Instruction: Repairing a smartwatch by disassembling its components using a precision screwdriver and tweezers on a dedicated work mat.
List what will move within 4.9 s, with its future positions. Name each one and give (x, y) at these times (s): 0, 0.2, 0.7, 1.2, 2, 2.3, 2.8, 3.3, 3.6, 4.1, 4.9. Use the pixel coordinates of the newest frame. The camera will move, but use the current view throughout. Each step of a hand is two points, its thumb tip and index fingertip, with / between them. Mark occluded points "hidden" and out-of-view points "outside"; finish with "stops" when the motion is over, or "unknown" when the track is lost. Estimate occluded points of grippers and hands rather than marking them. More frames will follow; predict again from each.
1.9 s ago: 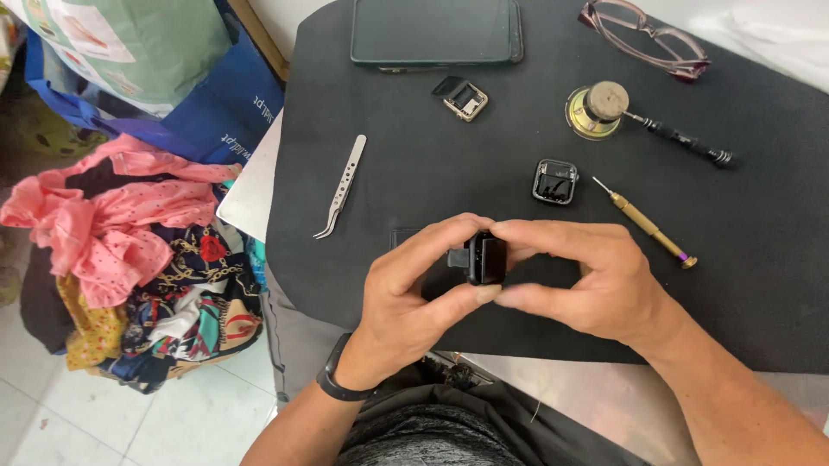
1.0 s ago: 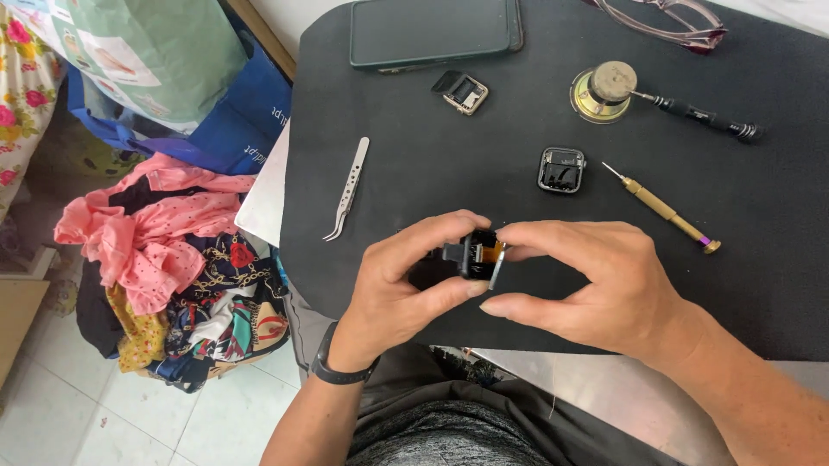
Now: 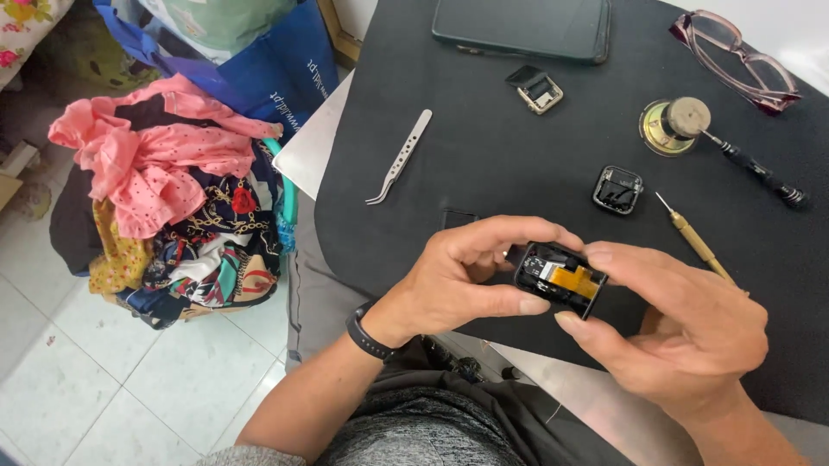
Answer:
black smartwatch with loose screen and orange ribbon cable: (551, 274) (551, 270) (555, 260) (559, 262) (557, 264) (544, 262) (543, 255) (542, 251) (543, 245) (539, 244) (541, 232)
left hand: (539, 303)/(559, 232) (537, 302)/(557, 229) (539, 291)/(549, 216) (540, 290)/(550, 218) (536, 289)/(547, 228) (524, 282)/(535, 231) (520, 272)/(535, 228) (520, 273)/(529, 221) (521, 272)/(529, 211) (521, 272)/(527, 214) (533, 253)/(528, 211)
right hand: (564, 298)/(602, 255) (564, 299)/(603, 255) (570, 296)/(604, 254) (578, 293)/(607, 244) (580, 302)/(606, 250) (565, 303)/(590, 251) (556, 303)/(589, 256) (558, 298)/(585, 245) (570, 275)/(584, 220) (575, 279)/(577, 218) (594, 242)/(567, 191)

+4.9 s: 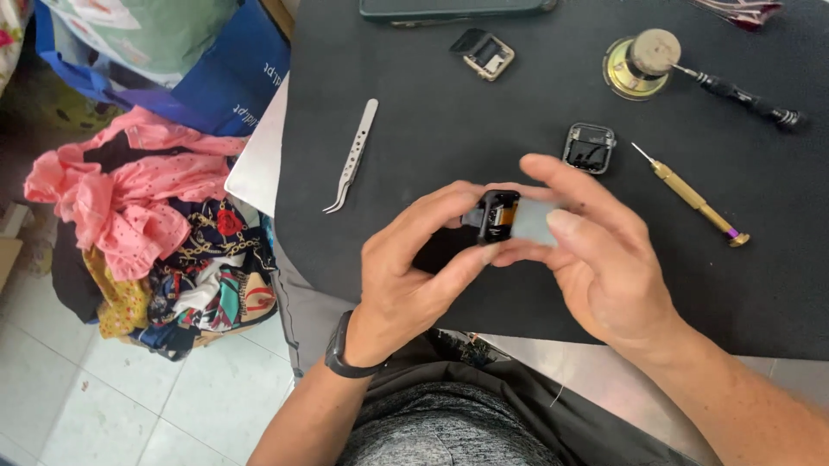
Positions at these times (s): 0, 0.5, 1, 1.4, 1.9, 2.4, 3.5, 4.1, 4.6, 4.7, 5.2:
black smartwatch with loose screen and orange ribbon cable: (497, 217) (516, 200) (499, 214) (504, 211) (503, 219) (505, 219) (497, 217) (497, 218) (498, 220) (497, 221) (491, 221)
left hand: (490, 244)/(476, 200) (490, 238)/(469, 180) (488, 238)/(486, 184) (486, 238)/(482, 186) (490, 245)/(484, 184) (494, 252)/(485, 187) (488, 245)/(481, 186) (488, 247)/(482, 190) (488, 252)/(479, 191) (488, 254)/(478, 193) (481, 252)/(465, 196)
right hand: (556, 218)/(523, 165) (568, 196)/(528, 166) (550, 213)/(517, 180) (554, 213)/(520, 176) (567, 216)/(531, 179) (576, 203)/(534, 178) (572, 213)/(530, 184) stops

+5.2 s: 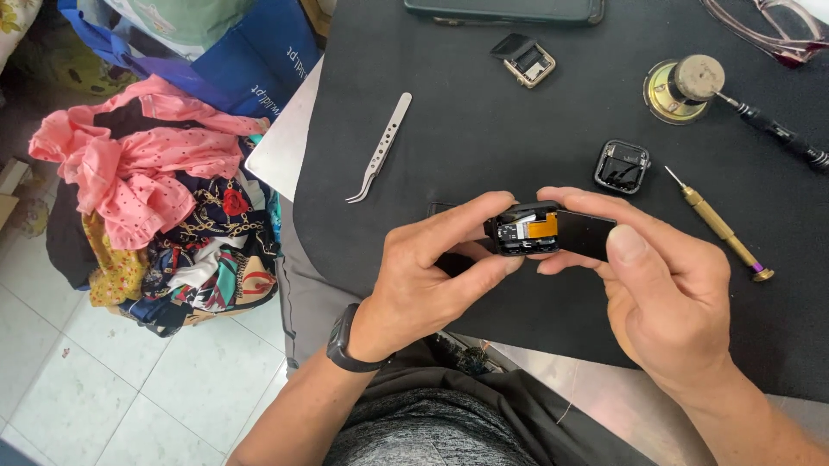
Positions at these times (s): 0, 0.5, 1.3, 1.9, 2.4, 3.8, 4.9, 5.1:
black smartwatch with loose screen and orange ribbon cable: (527, 228) (527, 227) (524, 229) (530, 232) (449, 168) (520, 253) (531, 248) (529, 247)
left hand: (511, 258)/(505, 199) (513, 259)/(507, 198) (517, 258)/(510, 194) (522, 265)/(514, 202) (416, 174)/(476, 199) (510, 279)/(507, 220) (525, 256)/(511, 228) (518, 250)/(514, 228)
right hand: (619, 234)/(568, 201) (622, 228)/(568, 200) (615, 235)/(565, 200) (611, 240)/(573, 196) (539, 257)/(518, 220) (592, 255)/(563, 216) (521, 265)/(562, 208) (527, 260)/(563, 209)

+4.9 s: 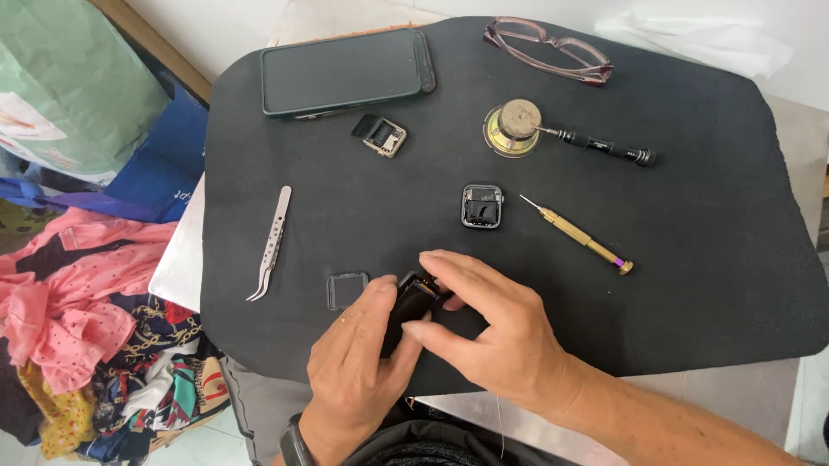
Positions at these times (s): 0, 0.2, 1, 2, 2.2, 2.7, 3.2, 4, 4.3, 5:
black smartwatch with loose screen and orange ribbon cable: (413, 302) (411, 301) (410, 298) (415, 318) (421, 316) (422, 324) (424, 312) (430, 322) (418, 323) (415, 316)
left hand: (414, 308)/(389, 289) (405, 305)/(391, 288) (399, 318)/(390, 293) (429, 345)/(401, 294) (427, 338)/(413, 295) (420, 359)/(407, 297) (430, 340)/(410, 310) (426, 335)/(417, 320) (428, 339)/(409, 319) (412, 349)/(398, 291)
right hand: (412, 318)/(426, 260) (418, 311)/(427, 260) (411, 315)/(427, 253) (440, 319)/(424, 296) (442, 322)/(435, 296) (432, 337)/(429, 291) (427, 329)/(422, 285) (435, 316)/(420, 295) (441, 323)/(417, 295) (450, 315)/(435, 298)

